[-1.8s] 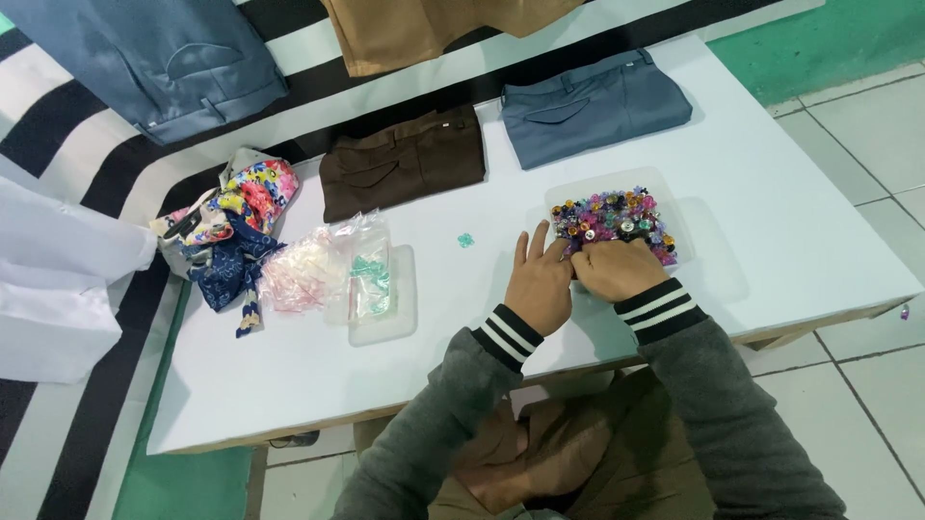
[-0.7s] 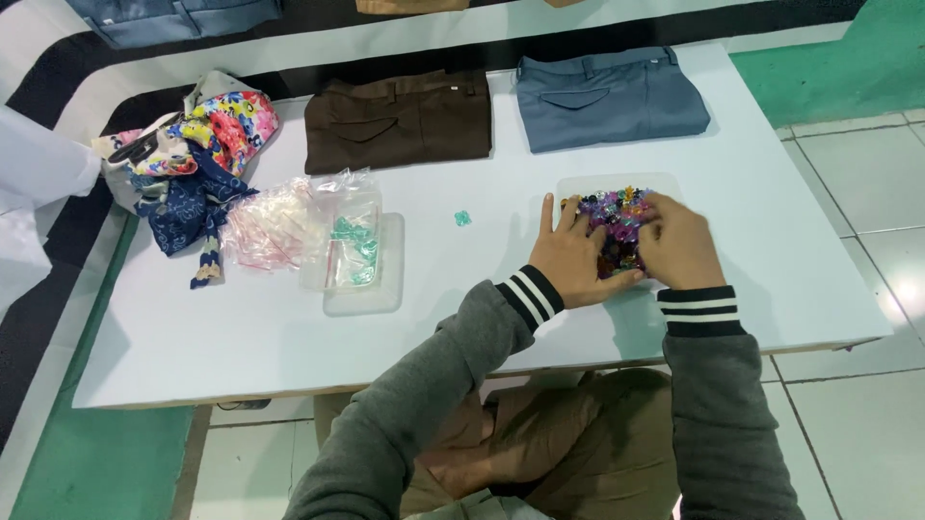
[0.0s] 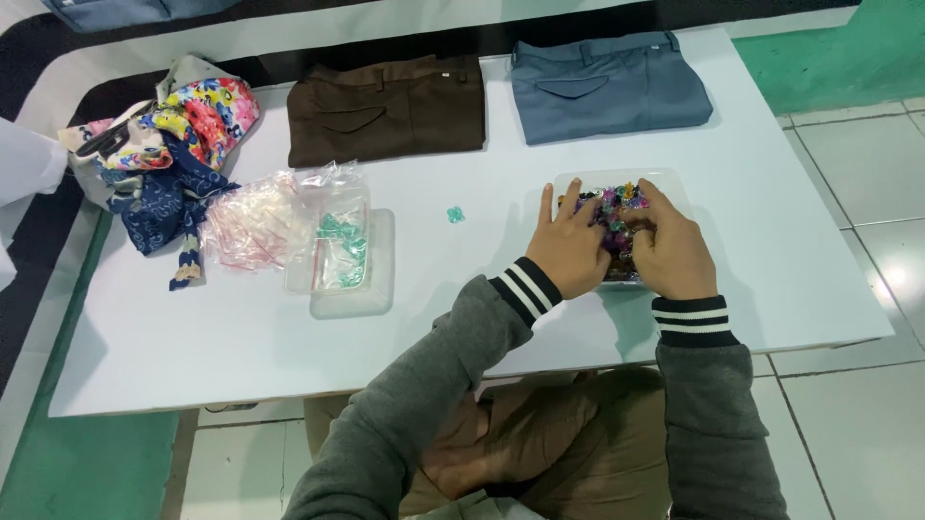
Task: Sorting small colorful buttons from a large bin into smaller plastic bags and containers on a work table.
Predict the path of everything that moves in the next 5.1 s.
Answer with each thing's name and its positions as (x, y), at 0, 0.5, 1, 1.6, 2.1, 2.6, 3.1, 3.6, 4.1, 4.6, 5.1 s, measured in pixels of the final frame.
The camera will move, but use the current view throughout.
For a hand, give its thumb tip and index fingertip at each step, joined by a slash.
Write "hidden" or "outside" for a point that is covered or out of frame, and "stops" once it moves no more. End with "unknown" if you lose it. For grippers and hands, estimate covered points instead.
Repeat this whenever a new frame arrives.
left hand: (600, 250)/(600, 239) (597, 252)/(590, 239) (580, 246)/(586, 244) (580, 243)/(590, 232) (574, 237)/(589, 224) (586, 243)/(590, 245) (597, 250)/(593, 239) (590, 220)/(596, 213) (602, 229)/(607, 234) (576, 227)/(585, 219) (570, 241)/(575, 237)
right hand: (647, 234)/(643, 183) (645, 237)/(627, 194) (652, 230)/(629, 199) (634, 245)/(609, 220) (611, 253)/(602, 232) (651, 228)/(641, 211) (621, 243)/(617, 233) (631, 233)/(623, 219) (630, 229)/(621, 217) (591, 253)/(598, 224) (620, 233)/(621, 216)

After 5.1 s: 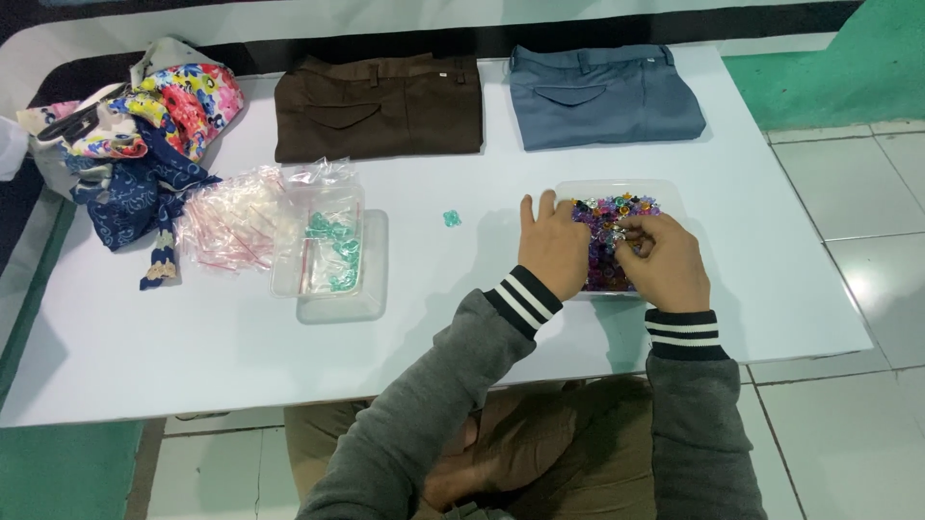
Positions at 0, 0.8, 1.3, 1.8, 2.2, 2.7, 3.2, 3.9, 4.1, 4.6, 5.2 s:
small teal button: hidden hidden hidden (507, 261) (448, 245) stops
small teal button: hidden hidden hidden (631, 225) (503, 254) (456, 235) stops
left hand: (571, 250)/(576, 247) (582, 239)/(589, 237) (576, 224)/(575, 212) (502, 269)/(505, 259) (444, 253)/(444, 246) (447, 243)/(444, 238) (445, 248)/(439, 239) (446, 247)/(442, 244) (446, 248)/(442, 244) (443, 248)/(439, 238) (452, 249)/(436, 221)
right hand: (620, 244)/(621, 227) (621, 244)/(617, 233) (622, 231)/(624, 247) (633, 234)/(632, 228) (495, 264)/(491, 254) (456, 244)/(457, 237) (458, 250)/(462, 244) (459, 248)/(464, 245) (458, 249)/(463, 247) (452, 250)/(459, 246) (466, 258)/(456, 220)

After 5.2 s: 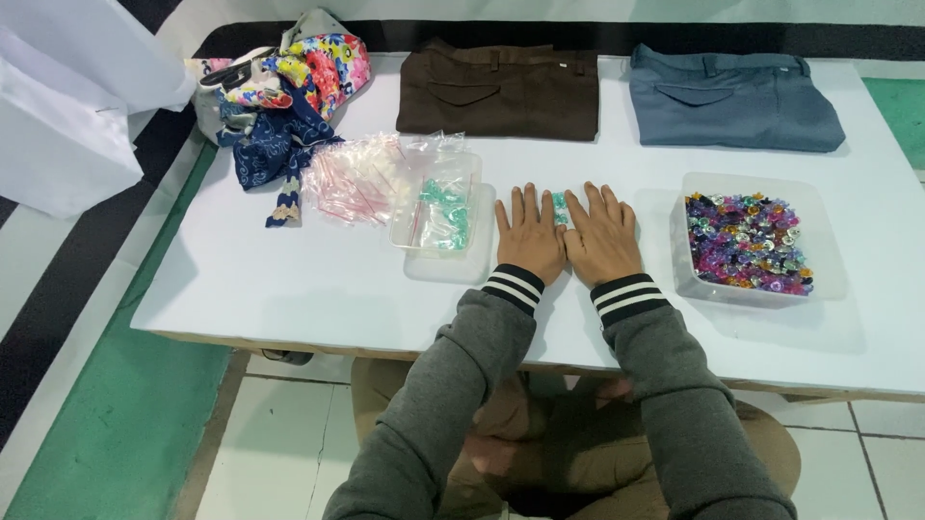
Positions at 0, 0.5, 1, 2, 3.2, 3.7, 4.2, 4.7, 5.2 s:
left hand: (562, 224)/(546, 196) (562, 224)/(544, 193) (563, 227)/(545, 196) (606, 361)/(603, 306) (728, 271)/(728, 252) (716, 226)/(730, 206) (713, 224)/(732, 190) (724, 228)/(741, 217) (730, 227)/(728, 227)
right hand: (576, 234)/(567, 197) (574, 232)/(565, 197) (574, 233)/(566, 200) (604, 361)/(605, 316) (800, 234)/(772, 211) (792, 230)/(786, 193) (804, 230)/(789, 193) (801, 232)/(784, 195) (816, 229)/(794, 197)

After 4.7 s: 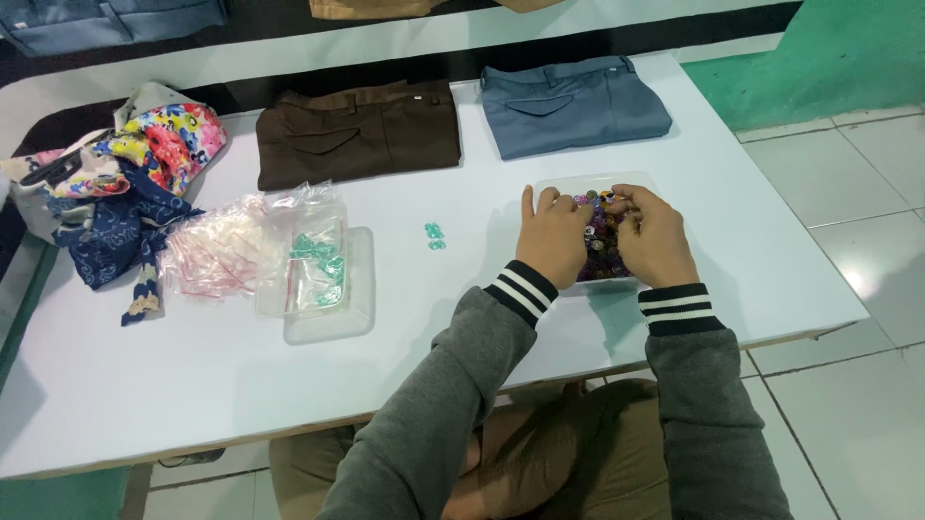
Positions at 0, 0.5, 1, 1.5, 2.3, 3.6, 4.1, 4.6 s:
left hand: (574, 229)/(587, 216) (579, 228)/(580, 227) (578, 229)/(573, 239) (569, 224)/(575, 212) (562, 220)/(580, 191) (540, 222)/(558, 186) (541, 221)/(560, 195) (558, 215)/(573, 198)
right hand: (632, 221)/(613, 190) (644, 216)/(622, 190) (624, 227)/(600, 210) (627, 224)/(621, 184) (627, 212)/(625, 166) (624, 218)/(613, 175) (598, 234)/(590, 214) (601, 236)/(591, 219)

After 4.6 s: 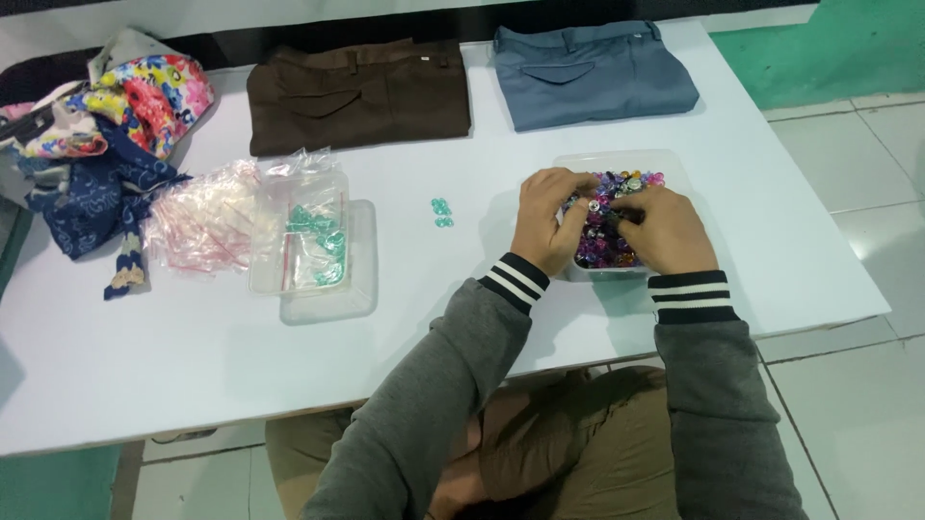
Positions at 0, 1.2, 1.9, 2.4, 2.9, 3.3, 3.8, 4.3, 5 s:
left hand: (583, 201)/(600, 183) (610, 188)/(618, 172) (590, 191)/(597, 180) (596, 194)/(603, 192) (593, 194)/(609, 179) (576, 175)/(586, 156) (590, 184)/(601, 172) (587, 183)/(599, 170) (611, 186)/(616, 176)
right hand: (623, 224)/(613, 204) (630, 185)/(627, 216) (616, 237)/(625, 221) (629, 209)/(605, 185) (659, 196)/(635, 182) (589, 218)/(580, 200) (630, 181)/(633, 175) (623, 193)/(616, 182) (621, 190)/(616, 181)

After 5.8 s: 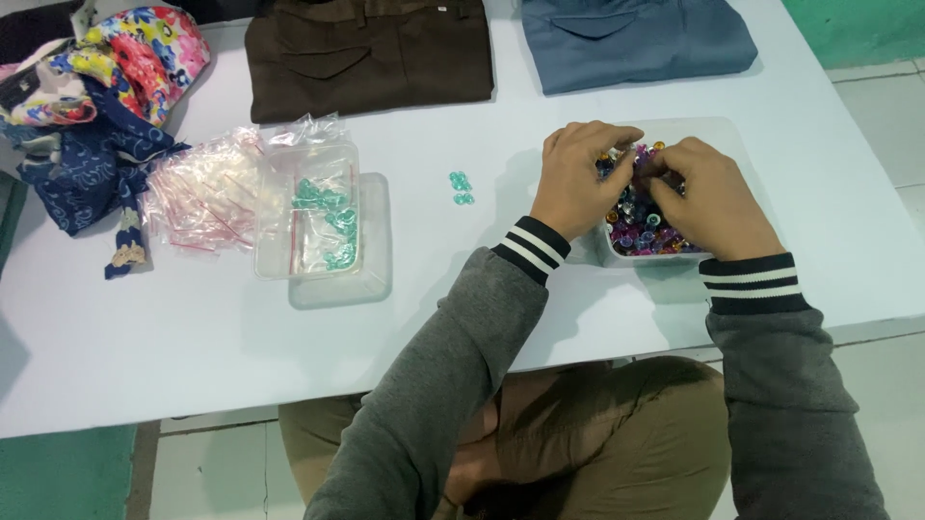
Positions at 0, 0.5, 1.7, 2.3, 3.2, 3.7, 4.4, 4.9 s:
small teal button: hidden hidden (639, 158) (485, 220) (463, 221) stops
left hand: (631, 155)/(642, 140) (630, 156)/(639, 142) (610, 167)/(615, 150) (459, 223)/(456, 218) (456, 231)/(451, 221) (437, 230)/(440, 204) (440, 224)/(443, 194) (436, 220)/(438, 186)
right hand: (654, 181)/(643, 178) (636, 194)/(631, 191) (642, 169)/(644, 167) (481, 231)/(483, 222) (464, 227)/(467, 219) (470, 215)/(464, 207) (473, 214)/(461, 199) (475, 210)/(463, 194)

